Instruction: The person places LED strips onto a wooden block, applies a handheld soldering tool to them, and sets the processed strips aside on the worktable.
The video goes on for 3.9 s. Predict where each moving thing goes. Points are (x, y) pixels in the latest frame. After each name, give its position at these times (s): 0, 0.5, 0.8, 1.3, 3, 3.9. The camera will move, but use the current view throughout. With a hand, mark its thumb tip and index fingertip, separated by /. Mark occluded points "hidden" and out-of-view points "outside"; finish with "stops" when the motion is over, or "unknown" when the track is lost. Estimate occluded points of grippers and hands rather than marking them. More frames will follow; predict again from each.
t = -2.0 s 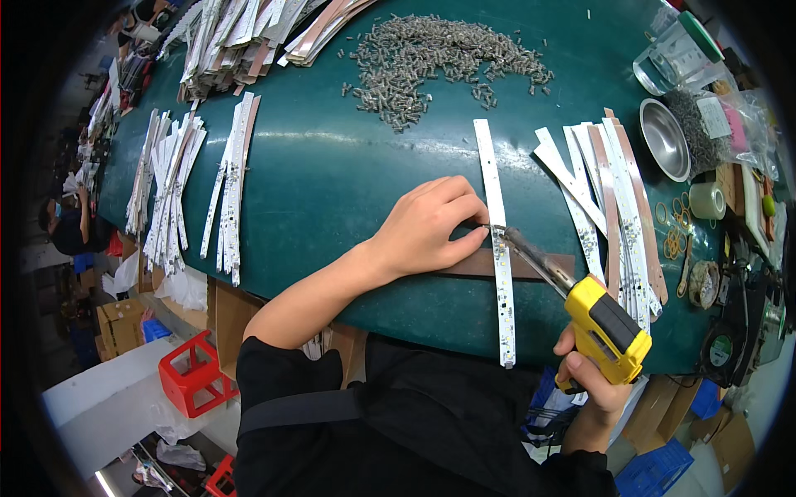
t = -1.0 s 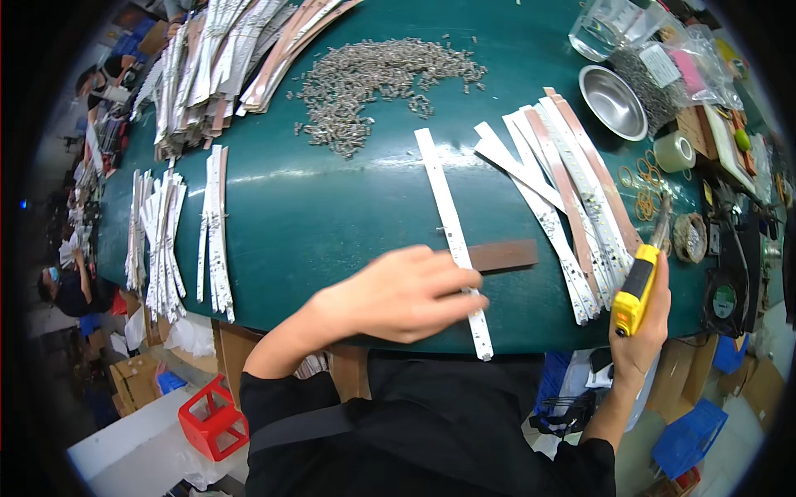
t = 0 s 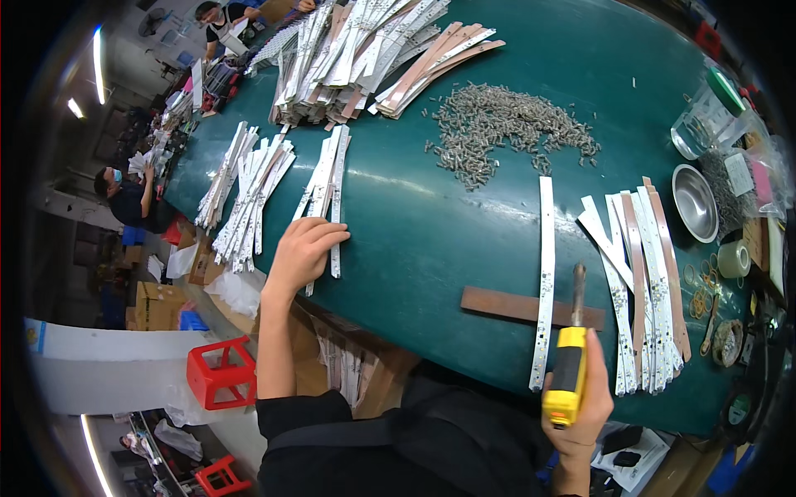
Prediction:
yellow soldering gun: (568, 368) (624, 317) stops
left hand: (326, 243)/(343, 234) (471, 205)/(478, 196) (491, 164)/(491, 154) (527, 240)/(531, 230) (525, 273)/(531, 266) (528, 270)/(534, 265)
right hand: (553, 379)/(597, 331) (609, 335)/(616, 284) (605, 335)/(609, 284) (610, 338)/(615, 287) (608, 337)/(605, 285) (605, 336)/(603, 284)

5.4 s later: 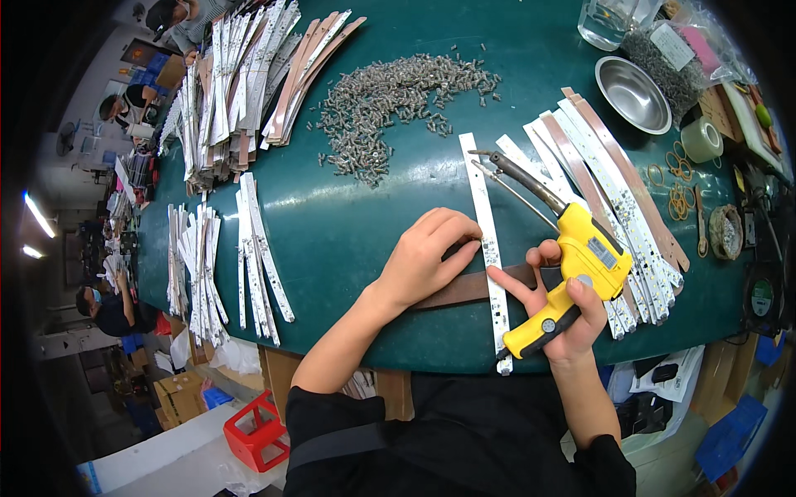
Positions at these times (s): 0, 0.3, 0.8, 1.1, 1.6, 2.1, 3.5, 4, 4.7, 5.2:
yellow soldering gun: (590, 255) (590, 253) (590, 252) (594, 252) (593, 250) (641, 284) (595, 331) (597, 328) (609, 319) (639, 264)
right hand: (573, 289)/(556, 228) (573, 288)/(555, 228) (574, 286)/(559, 227) (577, 287)/(560, 226) (576, 285)/(561, 224) (619, 322)/(602, 258) (557, 366)/(578, 285) (557, 364)/(576, 282) (564, 358)/(584, 281) (627, 302)/(606, 252)

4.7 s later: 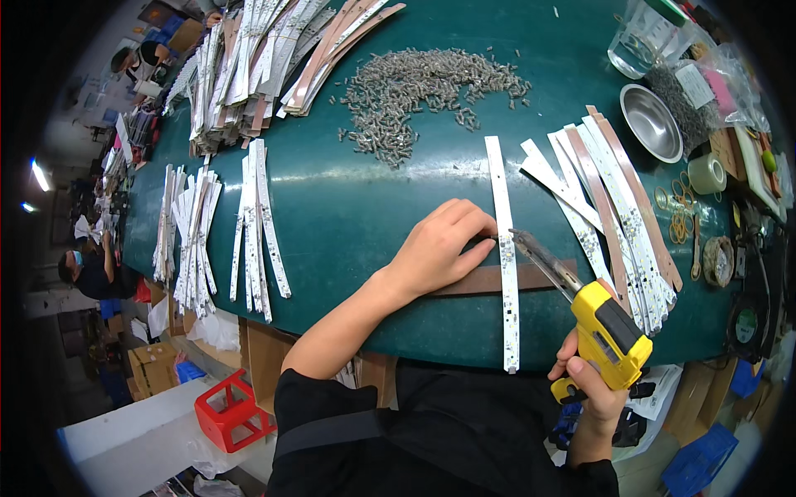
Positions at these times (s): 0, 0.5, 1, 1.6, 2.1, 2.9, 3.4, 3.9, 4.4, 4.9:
yellow soldering gun: (608, 332) (638, 285) (644, 326) (606, 356) (608, 347) (608, 344) (621, 343) (679, 343) (666, 330) (687, 371)
left hand: (487, 243)/(488, 235) (496, 251)/(497, 236) (496, 250)/(497, 237) (488, 253)/(490, 241) (488, 249)/(487, 242) (489, 249)/(489, 242) (488, 249)/(489, 240) (483, 249)/(483, 244) (483, 250)/(486, 241) (501, 338)/(522, 337)
right hand: (565, 363)/(588, 294) (623, 319)/(608, 270) (613, 347)/(616, 300) (566, 380)/(598, 309) (565, 372)/(594, 302) (569, 371)/(598, 298) (581, 371)/(605, 298) (647, 342)/(702, 307) (656, 328)/(698, 301) (660, 357)/(715, 334)

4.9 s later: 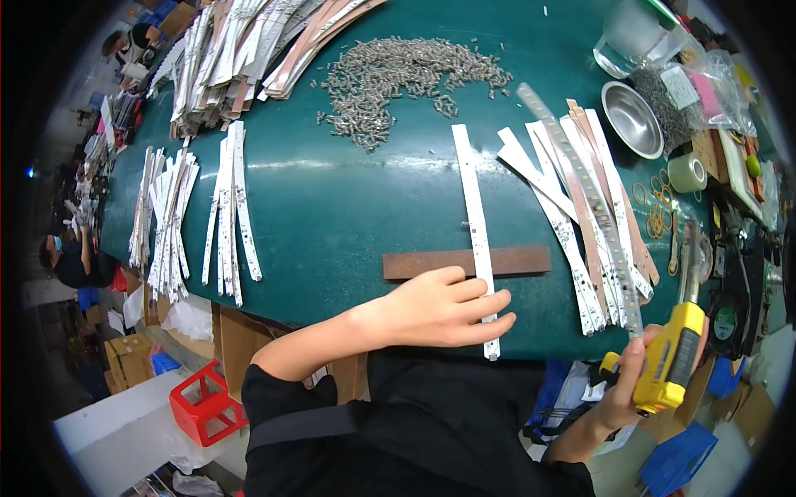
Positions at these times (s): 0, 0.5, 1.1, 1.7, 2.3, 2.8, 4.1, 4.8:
yellow soldering gun: (669, 354) (594, 322) (572, 333) (607, 265) (605, 259) (605, 262) hidden (614, 303)
white LED strip: (479, 240) (295, 199) (253, 200) stops
white LED strip: (597, 205) (502, 218) (469, 235) (483, 230) stops
left hand: (475, 318)/(497, 317) (322, 259)/(336, 248) (251, 252)/(266, 234) (464, 227)/(475, 200) (411, 140)/(413, 133) (424, 140)/(429, 133) (464, 211)/(466, 204) (463, 215)/(466, 205)
right hand: (640, 340)/(697, 317) (565, 321)/(621, 283) (534, 345)/(579, 286) (596, 290)/(588, 233) (591, 289)/(576, 241) (590, 292)/(578, 240) unknown

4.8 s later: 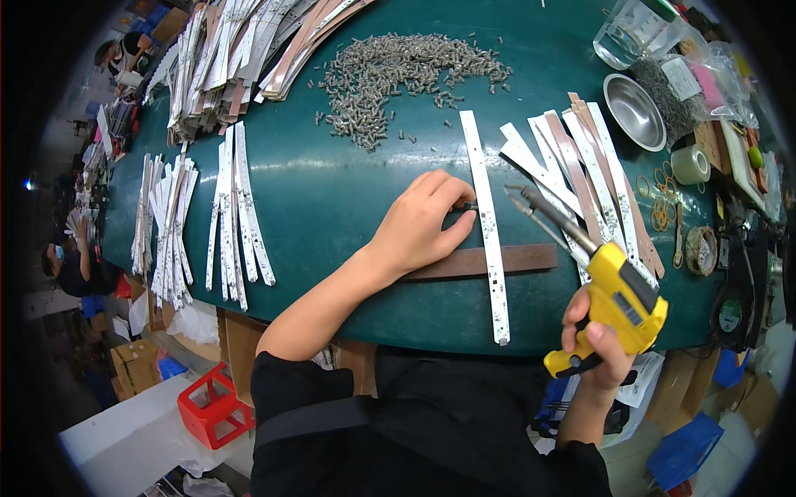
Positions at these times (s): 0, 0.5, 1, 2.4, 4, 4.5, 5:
yellow soldering gun: (622, 298) (591, 295) (588, 297) (651, 352) (595, 247) (588, 245) (587, 245)
white LED strip: (489, 226) (489, 226) (489, 226) (309, 183) (256, 208) stops
white LED strip: hidden hidden hidden (583, 197) (481, 222) stops
left hand: (466, 212)/(470, 202) (470, 212)/(471, 203) (470, 211)/(469, 204) (332, 251)/(356, 237) (460, 205)/(463, 196) (473, 199)/(473, 190) (476, 199)/(476, 191)
right hand: (594, 323)/(600, 255) (557, 324)/(574, 252) (555, 326)/(571, 252) (634, 328)/(692, 332) (583, 278)/(564, 223) (569, 273)/(558, 218) (569, 274)/(558, 218)

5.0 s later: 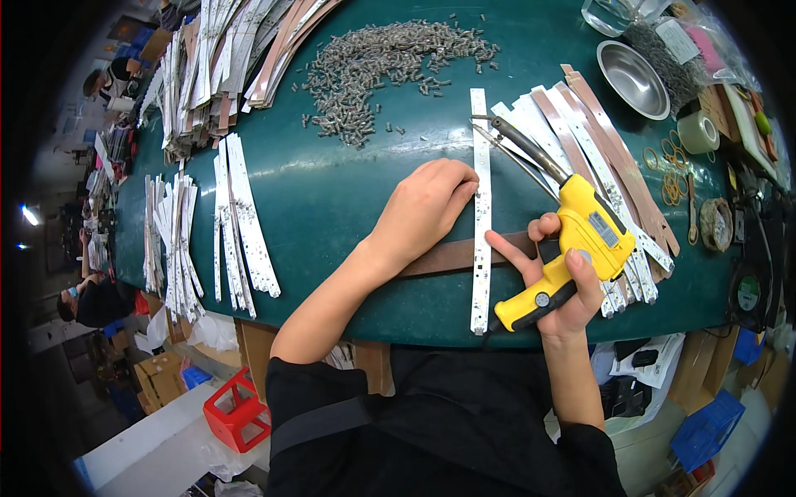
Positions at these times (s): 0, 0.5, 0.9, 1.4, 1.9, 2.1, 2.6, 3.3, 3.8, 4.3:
yellow soldering gun: (592, 227) (592, 228) (624, 257) (595, 289) (591, 292) (587, 289) (586, 288) (661, 292) (689, 335) (535, 309)
white LED strip: (483, 211) (483, 211) (483, 211) (483, 211) (483, 211) (483, 211) (483, 211) (483, 211) (491, 208) (253, 210)
white LED strip: hidden hidden hidden hidden hidden hidden hidden hidden (633, 201) (490, 198)
right hand: (574, 260)/(559, 200) (572, 259)/(560, 200) (595, 287)/(583, 223) (555, 320)/(582, 239) (550, 319)/(576, 238) (546, 323)/(569, 240) (551, 316)/(575, 234) (648, 295)/(695, 264) (654, 314)/(719, 297) (525, 317)/(563, 265)

